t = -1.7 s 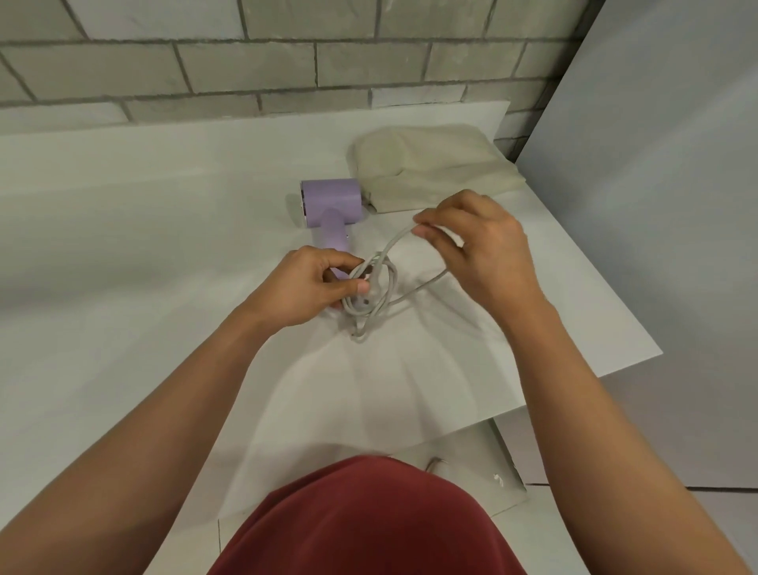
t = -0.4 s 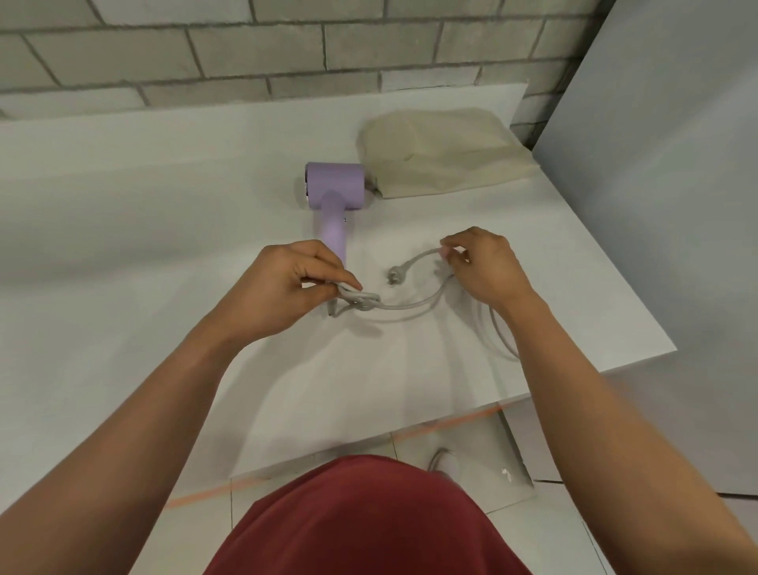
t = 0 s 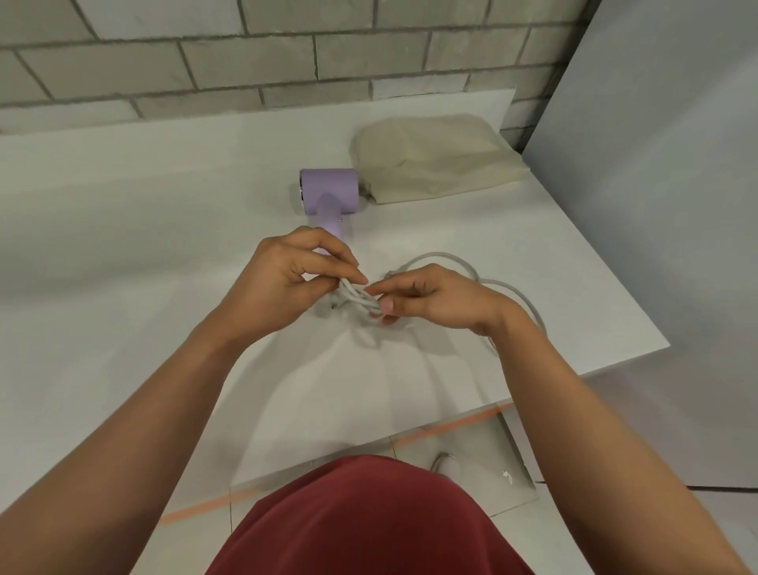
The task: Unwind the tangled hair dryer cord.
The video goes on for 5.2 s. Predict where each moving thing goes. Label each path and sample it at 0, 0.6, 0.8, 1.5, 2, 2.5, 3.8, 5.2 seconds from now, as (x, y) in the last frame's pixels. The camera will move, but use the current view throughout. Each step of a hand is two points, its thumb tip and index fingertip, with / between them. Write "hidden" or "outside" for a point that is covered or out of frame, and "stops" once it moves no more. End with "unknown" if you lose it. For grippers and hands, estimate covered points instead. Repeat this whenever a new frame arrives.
grey hair dryer cord: (362, 299) (342, 282) (341, 298) (342, 301) (364, 285) (370, 303) (408, 323) (368, 270)
purple hair dryer: (329, 202) (329, 202) (329, 202) (326, 204) (324, 203) (336, 200) (355, 193) (337, 188)
left hand: (331, 276)/(363, 273) (344, 262)/(351, 271) (327, 269)/(345, 242) (353, 258)/(345, 280) (324, 233)/(331, 247) (342, 248)/(348, 259) (322, 255)/(329, 265) (354, 234)/(368, 243)
right hand: (382, 306)/(366, 292) (365, 279)/(348, 269) (361, 293)/(358, 293) (359, 282)/(359, 283) (446, 263)/(444, 258) (431, 277)/(414, 250) (440, 222)/(416, 219) (389, 262)/(385, 268)

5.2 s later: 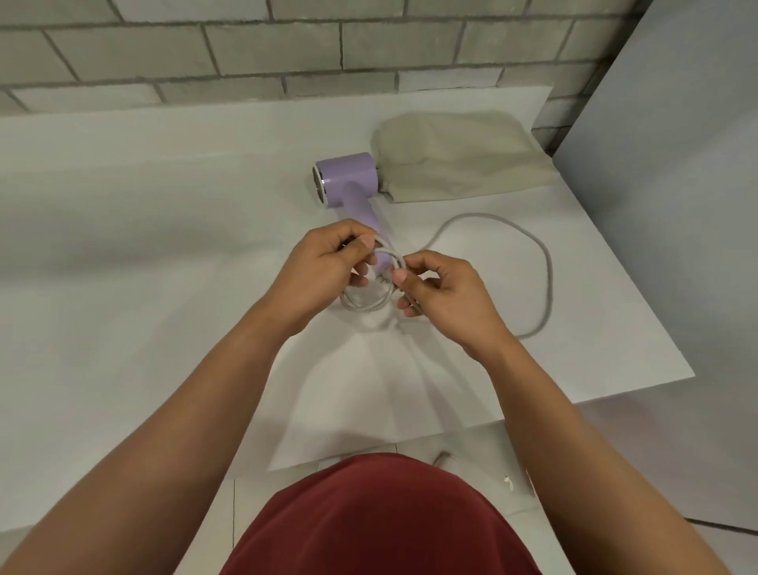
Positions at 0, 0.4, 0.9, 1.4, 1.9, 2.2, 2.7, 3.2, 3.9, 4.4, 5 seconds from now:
grey hair dryer cord: (377, 277) (377, 302) (366, 293) (368, 294) (377, 284) (374, 291) (371, 293) (373, 296) (372, 300) (378, 287) (378, 297)
purple hair dryer: (351, 191) (334, 194) (318, 190) (315, 195) (308, 195) stops
left hand: (364, 240)/(378, 250) (367, 258)/(376, 265) (360, 233)/(364, 250) (359, 255)/(378, 253) (330, 210)/(335, 211) (362, 262)/(383, 257) (315, 197)/(324, 204) (369, 255)/(376, 253) (343, 248)/(376, 225) (346, 211)/(356, 209) (376, 262)/(393, 263)
right hand: (399, 270)/(395, 276) (393, 277)/(399, 291) (392, 281)/(381, 278) (381, 281)/(380, 279) (387, 275)/(393, 272) (379, 281)/(387, 278) (386, 287)/(387, 278) (381, 286)/(389, 283) (377, 288)/(384, 285) (394, 284)/(400, 273) (388, 285)/(391, 272)

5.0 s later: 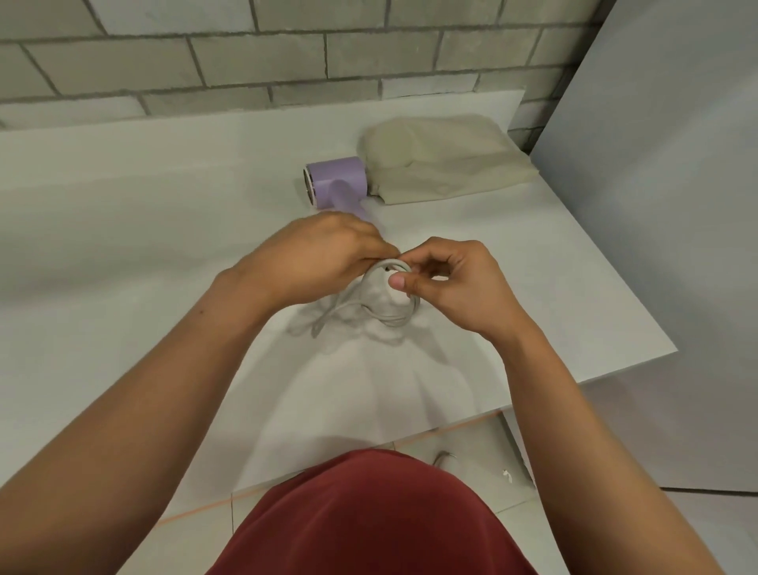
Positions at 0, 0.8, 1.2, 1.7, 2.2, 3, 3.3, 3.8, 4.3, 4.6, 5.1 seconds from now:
grey hair dryer cord: (386, 292) (395, 282) (396, 274) (387, 287) (401, 263) (396, 274) (389, 277) (377, 277) (402, 290) (389, 279) (409, 292)
left hand: (384, 257)/(398, 258) (382, 248)/(401, 236) (377, 218)/(383, 215) (313, 207)/(321, 163) (395, 194)/(395, 193) (390, 213)/(404, 211) (354, 196)/(369, 192) (330, 200)/(343, 195) (287, 270)/(302, 269) (308, 305)/(311, 301) (409, 317)/(401, 261)
right hand: (394, 279)/(396, 267) (406, 267)/(407, 260) (409, 271)/(411, 253) (415, 275)/(410, 255) (426, 261)/(425, 240) (422, 272)/(422, 254) (424, 275)/(419, 254) (417, 286)/(416, 255) (449, 263)/(440, 254) (451, 253)/(448, 237) (442, 255)/(435, 253)

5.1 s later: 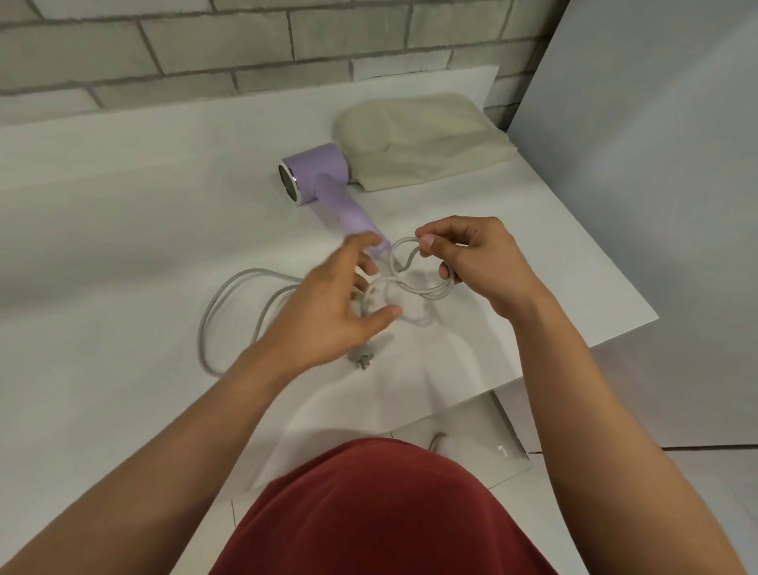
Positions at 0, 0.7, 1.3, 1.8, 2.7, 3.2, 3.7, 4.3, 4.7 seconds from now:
grey hair dryer cord: (397, 280) (361, 280) (382, 261) (385, 261) (376, 252) (373, 259) (383, 248) (389, 243) (373, 244)
left hand: (399, 306)/(387, 248) (373, 260)/(379, 250) (364, 250)/(377, 247) (395, 251)/(394, 258) (360, 242)/(367, 253) (367, 239)/(377, 245) (365, 242)/(376, 242) (357, 233)/(367, 245) (354, 234)/(363, 248)
right hand: (428, 239)/(421, 238) (396, 259)/(394, 234) (420, 229)/(417, 222) (426, 220)/(426, 220) (438, 190)/(441, 196) (407, 237)/(391, 205) (430, 184)/(430, 176) (464, 162)/(464, 156) (413, 220)/(384, 180)

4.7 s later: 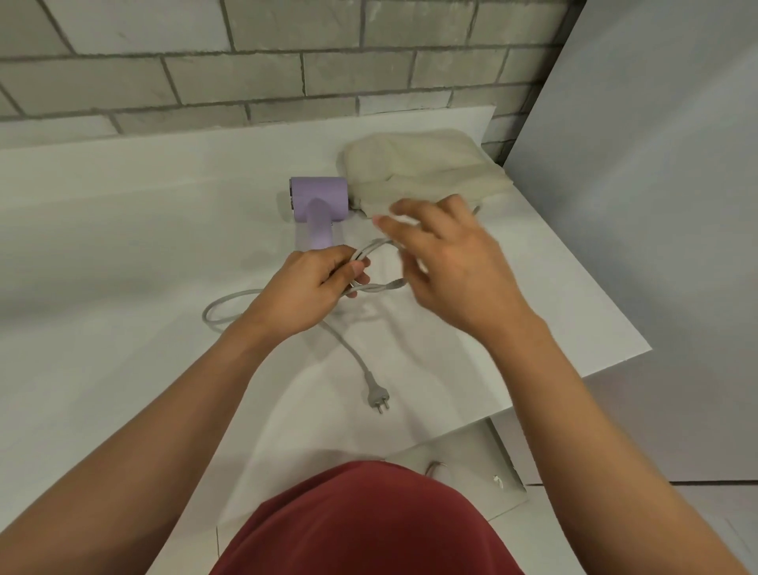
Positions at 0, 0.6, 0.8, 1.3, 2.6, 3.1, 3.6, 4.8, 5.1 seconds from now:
grey hair dryer cord: (374, 270) (386, 269) (383, 270) (381, 275) (392, 284) (381, 291) (396, 281) (376, 267) (357, 267)
left hand: (356, 260)/(364, 274) (358, 267)/(365, 278) (357, 263)/(366, 271) (359, 268)/(359, 284) (361, 268)/(359, 283) (362, 256)/(366, 268) (365, 272)/(364, 284) (345, 255)/(349, 267) (337, 252)/(343, 266)
right hand: (413, 250)/(387, 211) (455, 193)/(452, 189) (450, 234)/(436, 184) (415, 231)/(409, 219) (446, 195)/(446, 194) (388, 247)/(382, 233) (446, 198)/(443, 191) (428, 256)/(391, 210) (374, 250)/(357, 221)

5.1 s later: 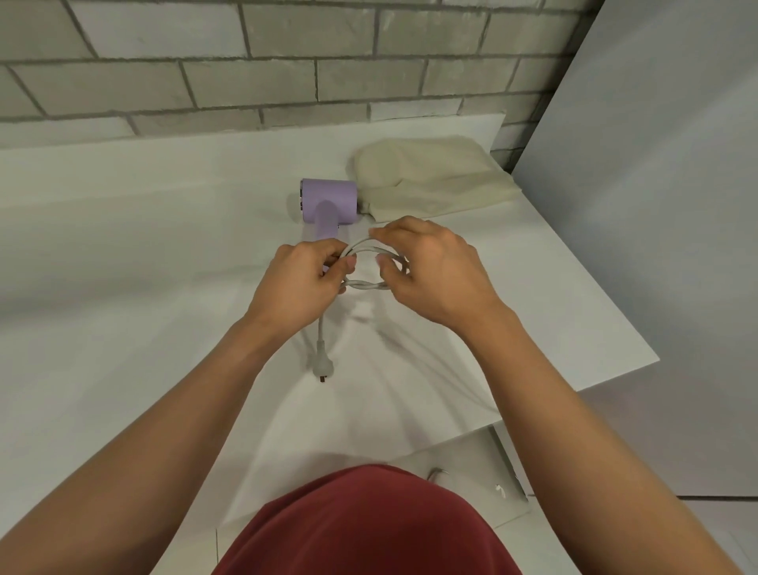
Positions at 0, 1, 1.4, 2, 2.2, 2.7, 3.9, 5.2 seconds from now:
grey hair dryer cord: (367, 270) (421, 274) (430, 277) (448, 283) (453, 284) (440, 300) (446, 295) (411, 272)
purple hair dryer: (328, 210) (328, 210) (328, 210) (328, 210) (331, 210) (341, 206) (356, 204) (356, 204)
left hand: (348, 256)/(353, 269) (370, 257)/(371, 270) (382, 260)/(391, 267) (362, 265)/(372, 278) (355, 271)/(367, 270) (358, 262)/(378, 248) (396, 303)/(383, 247) (406, 274)/(409, 292)
right hand: (385, 254)/(369, 225) (416, 229)/(386, 197) (405, 239)/(393, 232) (477, 182)/(467, 176) (527, 161)/(521, 156) (528, 238)/(521, 237) (520, 243)/(507, 219) (420, 278)/(419, 246)

